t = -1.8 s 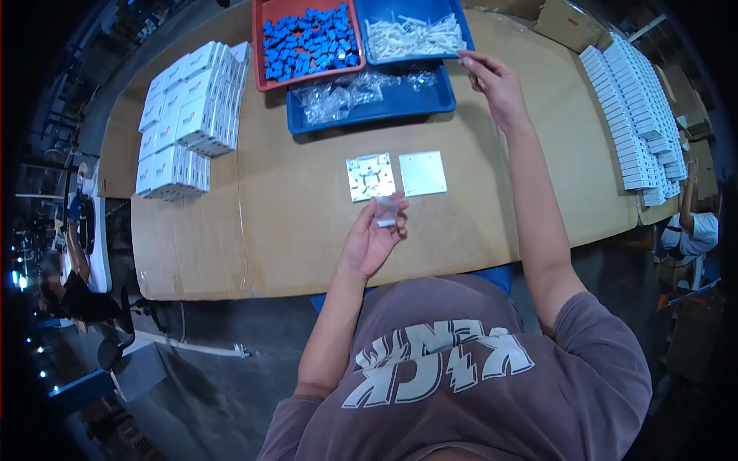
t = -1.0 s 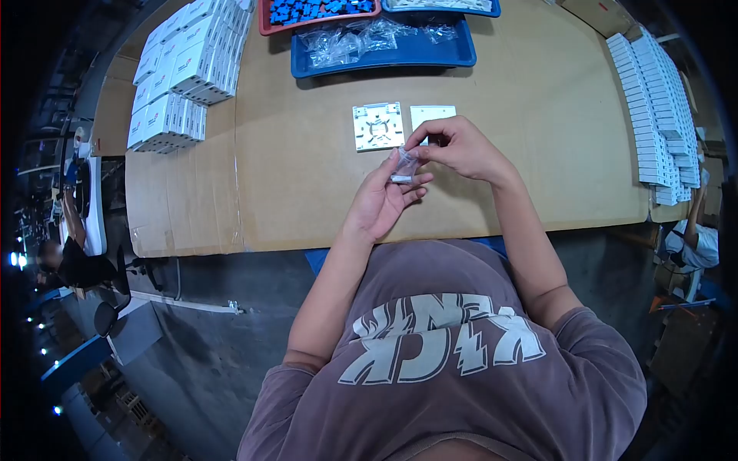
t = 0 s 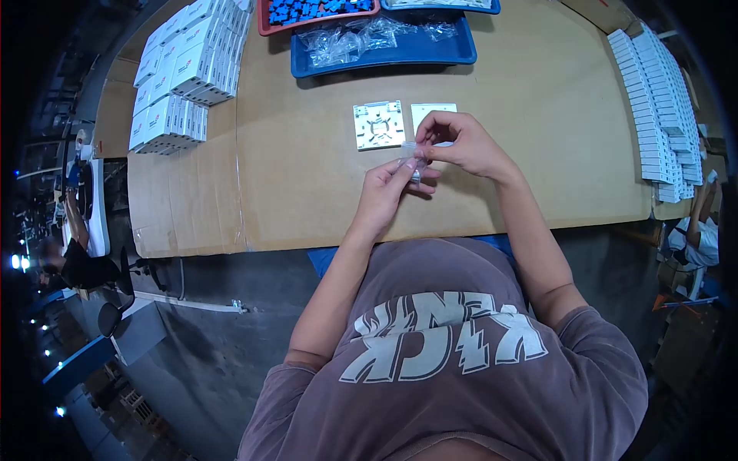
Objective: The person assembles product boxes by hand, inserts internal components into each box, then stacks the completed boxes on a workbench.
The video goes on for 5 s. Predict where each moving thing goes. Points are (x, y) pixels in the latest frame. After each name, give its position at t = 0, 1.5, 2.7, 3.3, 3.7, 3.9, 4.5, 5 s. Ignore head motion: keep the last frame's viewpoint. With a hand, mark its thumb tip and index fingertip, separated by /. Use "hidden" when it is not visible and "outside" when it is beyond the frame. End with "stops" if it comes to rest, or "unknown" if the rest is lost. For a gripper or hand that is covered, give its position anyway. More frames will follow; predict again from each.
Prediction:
small clear plastic bag: (413, 160) (402, 161) (401, 162) (403, 163) (399, 153) (401, 155) (410, 151) (402, 141)
left hand: (411, 160)/(429, 161) (387, 151)/(388, 147) (397, 154)/(395, 148) (398, 156)/(399, 149) (377, 146)/(395, 144) (381, 150)/(397, 150) (390, 149)/(390, 145) (397, 157)/(389, 138)
right hand: (420, 153)/(420, 143) (412, 146)/(411, 143) (411, 151)/(408, 148) (411, 152)/(409, 148) (417, 150)/(415, 147) (423, 148)/(417, 142) (424, 148)/(416, 129) (420, 146)/(416, 121)

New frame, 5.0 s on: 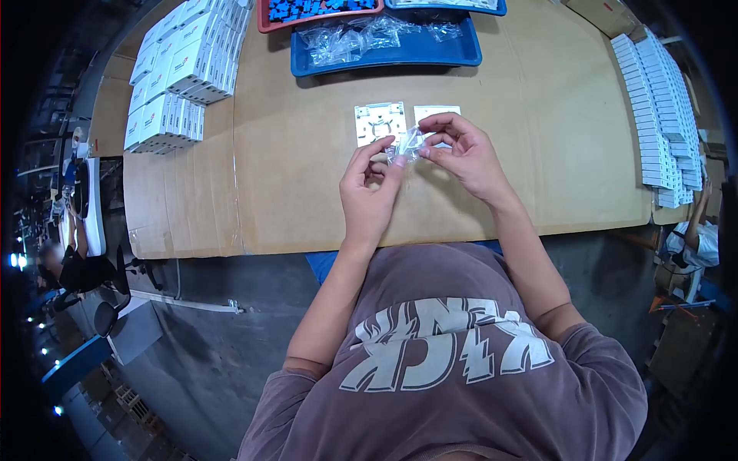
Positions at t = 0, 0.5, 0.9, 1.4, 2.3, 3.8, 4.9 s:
small clear plastic bag: (406, 145) (397, 142) (383, 123) (383, 131) (377, 123) (388, 158) (388, 158)
white plastic box base: (381, 124) (381, 124) (381, 124) (381, 124) (376, 123) (379, 122) (384, 159)
small blue connector: hidden hidden hidden hidden hidden outside (370, 145)
left hand: (400, 161)/(392, 141) (390, 158)/(386, 142) (380, 132)/(375, 118) (371, 137)/(374, 126) (375, 153)/(367, 135) (379, 153)/(355, 112) (390, 184)/(357, 135)
right hand: (424, 150)/(421, 124) (414, 144)/(406, 129) (397, 124)/(394, 113) (397, 133)/(398, 127) (399, 114)/(398, 114) outside (374, 154)/(370, 134)

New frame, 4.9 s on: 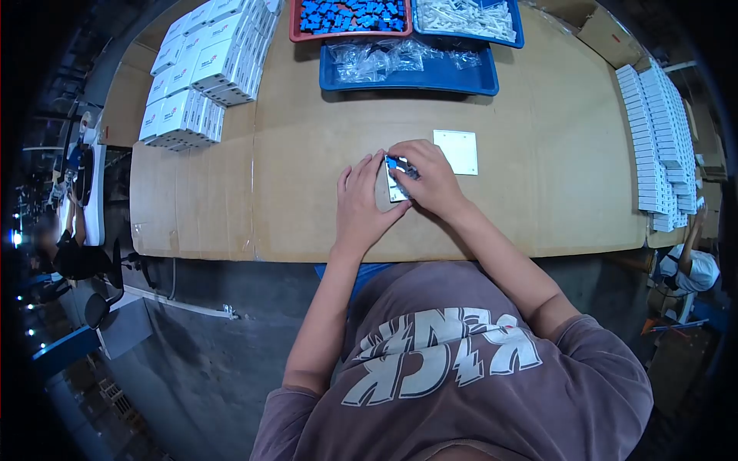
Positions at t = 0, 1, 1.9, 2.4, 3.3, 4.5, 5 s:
small clear plastic bag: (409, 177) (409, 177) (406, 180) (409, 181) (426, 177) stops
white plastic box base: (407, 179) (411, 175) (406, 179) (409, 186) (428, 183) stops
white plastic box lid: (455, 152) (455, 150) (480, 137) (482, 148) (455, 159) (450, 178) (449, 181)
small blue connector: (393, 164) (395, 160) (405, 159) (433, 197) (451, 194) stops
left hand: (409, 203)/(382, 153) (408, 204)/(379, 155) (417, 200)/(368, 155) (369, 160)/(421, 157) (388, 155)/(434, 154) (399, 154)/(436, 158) (405, 156)/(439, 161)
right hand: (396, 173)/(394, 154) (456, 166)/(453, 138) (469, 154)/(488, 122) (490, 140)/(455, 116) (446, 156)/(417, 136) (424, 165)/(407, 161) (423, 168)/(406, 166)

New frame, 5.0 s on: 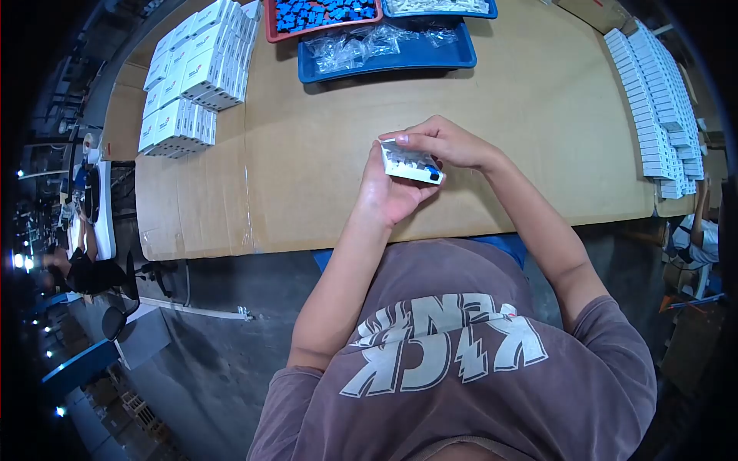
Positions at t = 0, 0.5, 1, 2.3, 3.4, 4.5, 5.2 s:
white plastic box base: (412, 164) (408, 162) (412, 160) (418, 167) (420, 185) (395, 144) (412, 145)
white plastic box lid: (406, 142) (405, 143) (416, 136) (412, 148) (422, 179) (404, 153) (417, 156)
left hand: (384, 135)/(419, 137) (381, 135)/(413, 134) (382, 136)/(419, 132) (389, 135)/(423, 138) (388, 146)/(421, 145) (392, 157)/(386, 134) (410, 169)/(399, 140)
right hand: (398, 142)/(385, 144) (396, 142)/(383, 138) (412, 124)/(395, 133) (410, 145)/(395, 142) (418, 195)/(402, 150) (427, 160)/(419, 141) (431, 161)/(426, 132)

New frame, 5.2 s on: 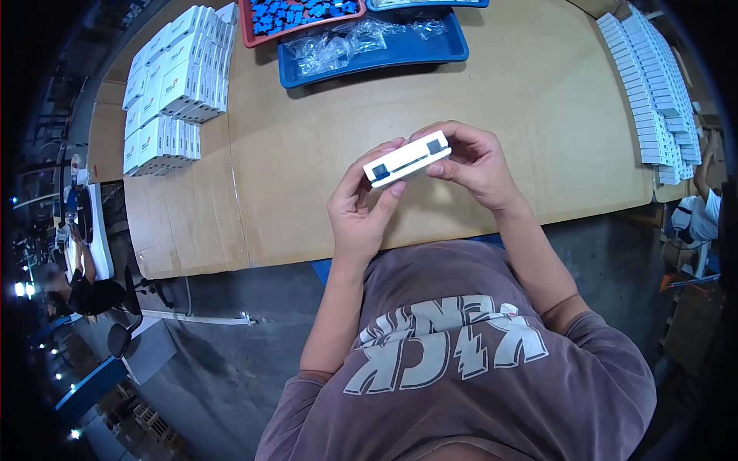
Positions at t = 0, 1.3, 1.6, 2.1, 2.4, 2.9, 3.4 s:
white plastic box base: (406, 156) (409, 167) (408, 152) (398, 174) (395, 163) (403, 157) (384, 141)
white plastic box lid: (412, 168) (411, 176) (410, 167) (404, 185) (399, 177) (408, 175) (381, 144)
left hand: (405, 183)/(391, 151) (404, 189)/(389, 156) (400, 179)/(381, 151) (405, 190)/(397, 168) (406, 178)/(388, 151) (384, 171)/(384, 145) (370, 156)/(355, 136)
right hand: (428, 174)/(420, 141) (427, 180)/(419, 148) (433, 166)/(428, 135) (421, 185)/(415, 158) (422, 173)/(421, 144) (427, 173)/(427, 144) (413, 171)/(420, 103)

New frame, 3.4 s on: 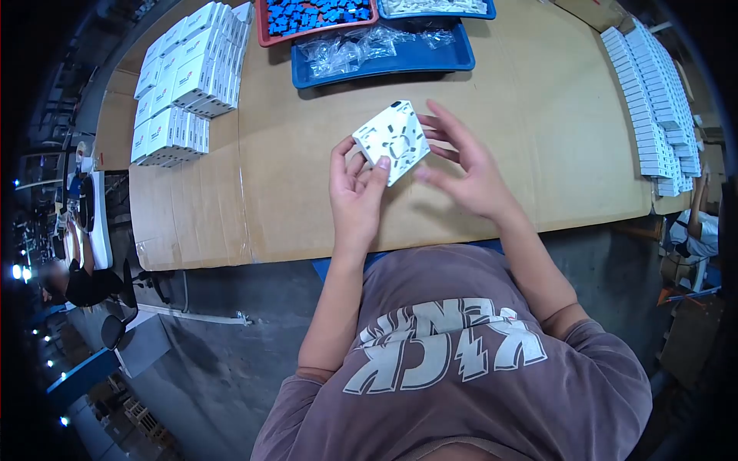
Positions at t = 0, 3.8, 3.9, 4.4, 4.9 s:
white plastic box base: (392, 142) (687, 156) (687, 156) hidden hidden
white plastic box lid: (389, 145) (687, 158) (687, 159) hidden hidden
right hand: (419, 172)/(428, 107) (692, 155)/(687, 154) (690, 153)/(686, 155) (675, 161)/(681, 157) (596, 208)/(595, 196)

